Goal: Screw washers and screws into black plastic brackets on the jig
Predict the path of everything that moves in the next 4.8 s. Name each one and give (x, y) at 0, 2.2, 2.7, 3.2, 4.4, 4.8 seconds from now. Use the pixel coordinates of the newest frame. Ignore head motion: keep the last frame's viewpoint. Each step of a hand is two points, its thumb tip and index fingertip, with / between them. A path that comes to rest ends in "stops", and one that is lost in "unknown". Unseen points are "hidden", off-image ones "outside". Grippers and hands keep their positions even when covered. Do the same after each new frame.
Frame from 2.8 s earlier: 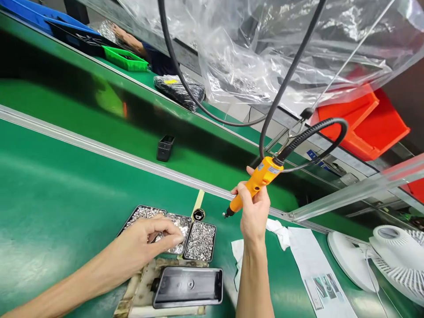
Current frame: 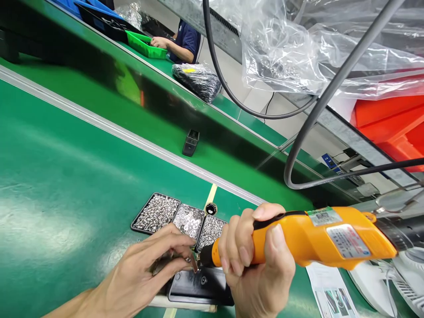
orange electric screwdriver: (305, 238) (242, 184) (244, 185) (256, 186) (292, 197) (247, 187)
right hand: (274, 217)/(266, 219) (229, 172)/(231, 179) (229, 172)/(232, 179) (242, 169)/(245, 179) (271, 179)/(266, 187) (230, 174)/(234, 183)

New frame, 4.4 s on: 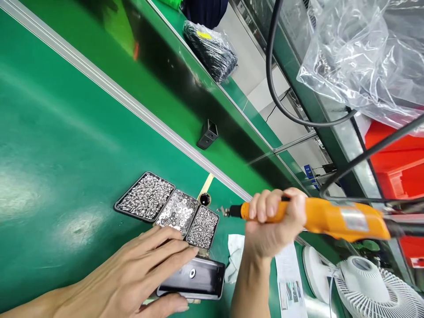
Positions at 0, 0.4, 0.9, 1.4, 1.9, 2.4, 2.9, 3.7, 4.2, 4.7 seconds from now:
orange electric screwdriver: (317, 216) (262, 193) (266, 192) (269, 194) (268, 193) (334, 261) (315, 299) (295, 314) (273, 192) (245, 130)
left hand: (180, 283)/(199, 251) (180, 282)/(198, 251) (188, 284)/(202, 250) (190, 283)/(204, 249) (190, 286)/(203, 251) (183, 281)/(200, 252) (187, 283)/(202, 251) (187, 277)/(199, 254) unknown
right hand: (296, 191)/(285, 197) (242, 171)/(242, 181) (246, 171)/(244, 180) (250, 173)/(247, 181) (246, 173)/(247, 181) (332, 233)/(309, 232) (290, 275)/(274, 269) (267, 296)/(249, 309) (294, 203)/(294, 191) (252, 244)/(243, 244)

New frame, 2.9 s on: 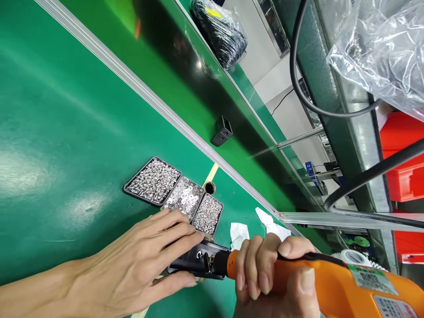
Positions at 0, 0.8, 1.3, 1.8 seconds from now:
orange electric screwdriver: (325, 284) (305, 296) (279, 184) (256, 119)
pale wiping cloth: (238, 235) (238, 235) (238, 235) (244, 243)
right hand: (304, 261)/(289, 254) (281, 278)/(261, 289) (306, 195)/(305, 183) (255, 233)/(247, 232)

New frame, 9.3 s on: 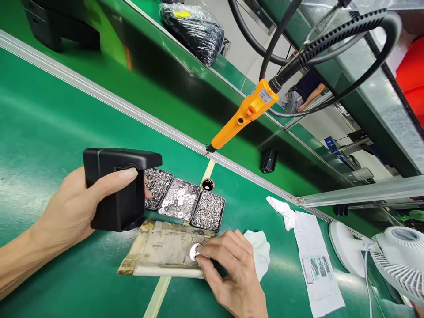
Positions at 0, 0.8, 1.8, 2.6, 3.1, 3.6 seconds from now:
black plastic bracket: (119, 187) (122, 198) (204, 242) (193, 256) stops
left hand: (139, 170)/(139, 165) (131, 170)/(143, 186) (176, 254)/(192, 216) (167, 263)/(188, 230) (164, 212)/(173, 207) (190, 203)/(188, 203)
right hand: (200, 254)/(197, 254) (206, 249)/(203, 246) (225, 262)/(245, 223) (215, 285)/(219, 245) (253, 260)/(234, 232) (252, 207)/(232, 204)

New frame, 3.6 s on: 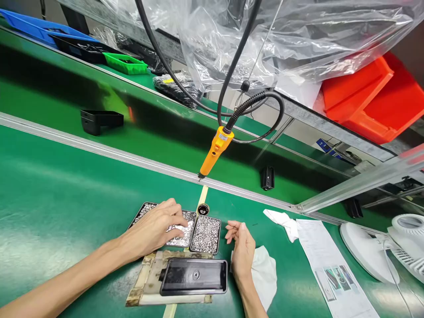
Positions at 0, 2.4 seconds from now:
left hand: (187, 229)/(187, 230) (152, 275)/(171, 273)
right hand: (243, 222)/(228, 223) (234, 222)/(221, 227)

